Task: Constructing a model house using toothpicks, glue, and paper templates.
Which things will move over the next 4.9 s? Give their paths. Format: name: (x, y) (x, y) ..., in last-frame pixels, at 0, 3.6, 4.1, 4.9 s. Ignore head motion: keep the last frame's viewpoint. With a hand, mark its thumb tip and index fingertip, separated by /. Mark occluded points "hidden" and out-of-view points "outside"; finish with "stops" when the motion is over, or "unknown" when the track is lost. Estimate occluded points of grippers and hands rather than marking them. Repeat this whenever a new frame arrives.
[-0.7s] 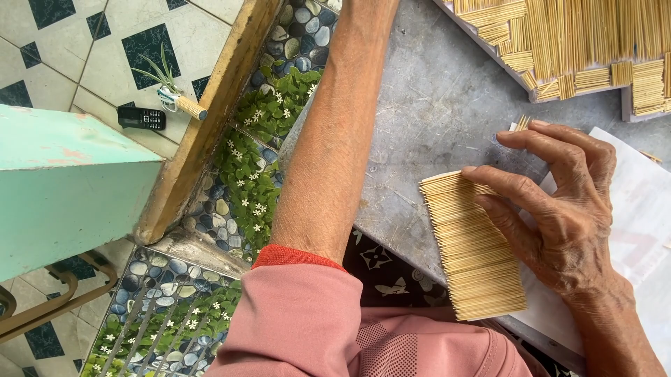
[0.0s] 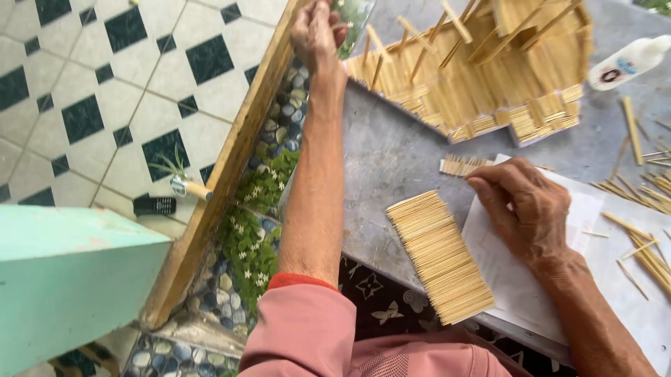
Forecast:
long rectangular toothpick panel: (439, 258) (438, 254) (451, 248) (449, 241)
right hand: (473, 180)/(476, 176) (462, 321)/(459, 345) (472, 317)/(456, 314) (473, 230)/(482, 204)

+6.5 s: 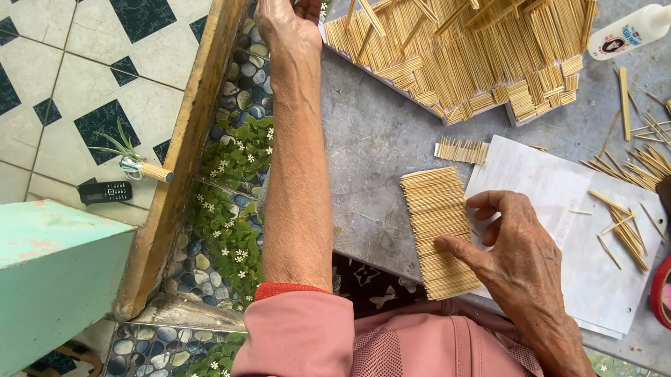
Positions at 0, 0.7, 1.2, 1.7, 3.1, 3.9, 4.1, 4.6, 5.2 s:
long rectangular toothpick panel: (441, 232) (439, 238) (437, 238) (459, 175) outside outside outside outside outside
right hand: (439, 243)/(475, 208) (435, 240)/(471, 202) (450, 228)/(459, 185) (504, 178)/(525, 104) (448, 3)/outside outside outside outside (512, 58)/(509, 53)

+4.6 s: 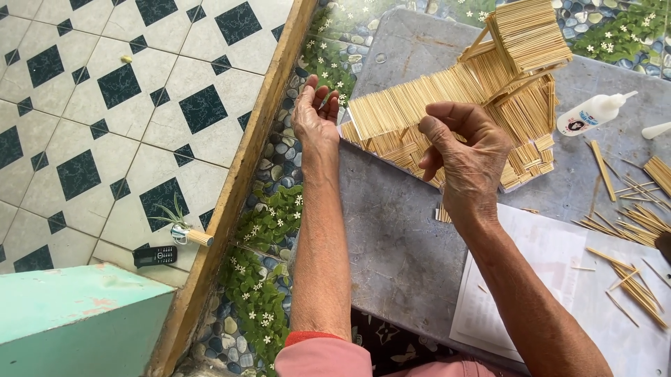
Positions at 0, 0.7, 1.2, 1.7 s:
right hand: (423, 115)/(432, 110) (471, 150)/(470, 146) (428, 319)/(417, 316) (494, 151)/(479, 147)

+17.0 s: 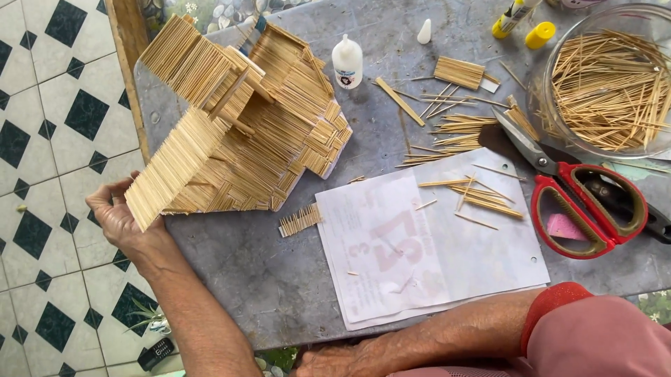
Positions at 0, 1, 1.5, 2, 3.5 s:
left hand: (118, 185)/(120, 187) (101, 189)/(111, 186) (113, 185)/(113, 186) (111, 186)/(113, 190) (122, 182)/(120, 184)
right hand: outside outside (344, 289)/(347, 281) (386, 238)/(395, 235) unknown

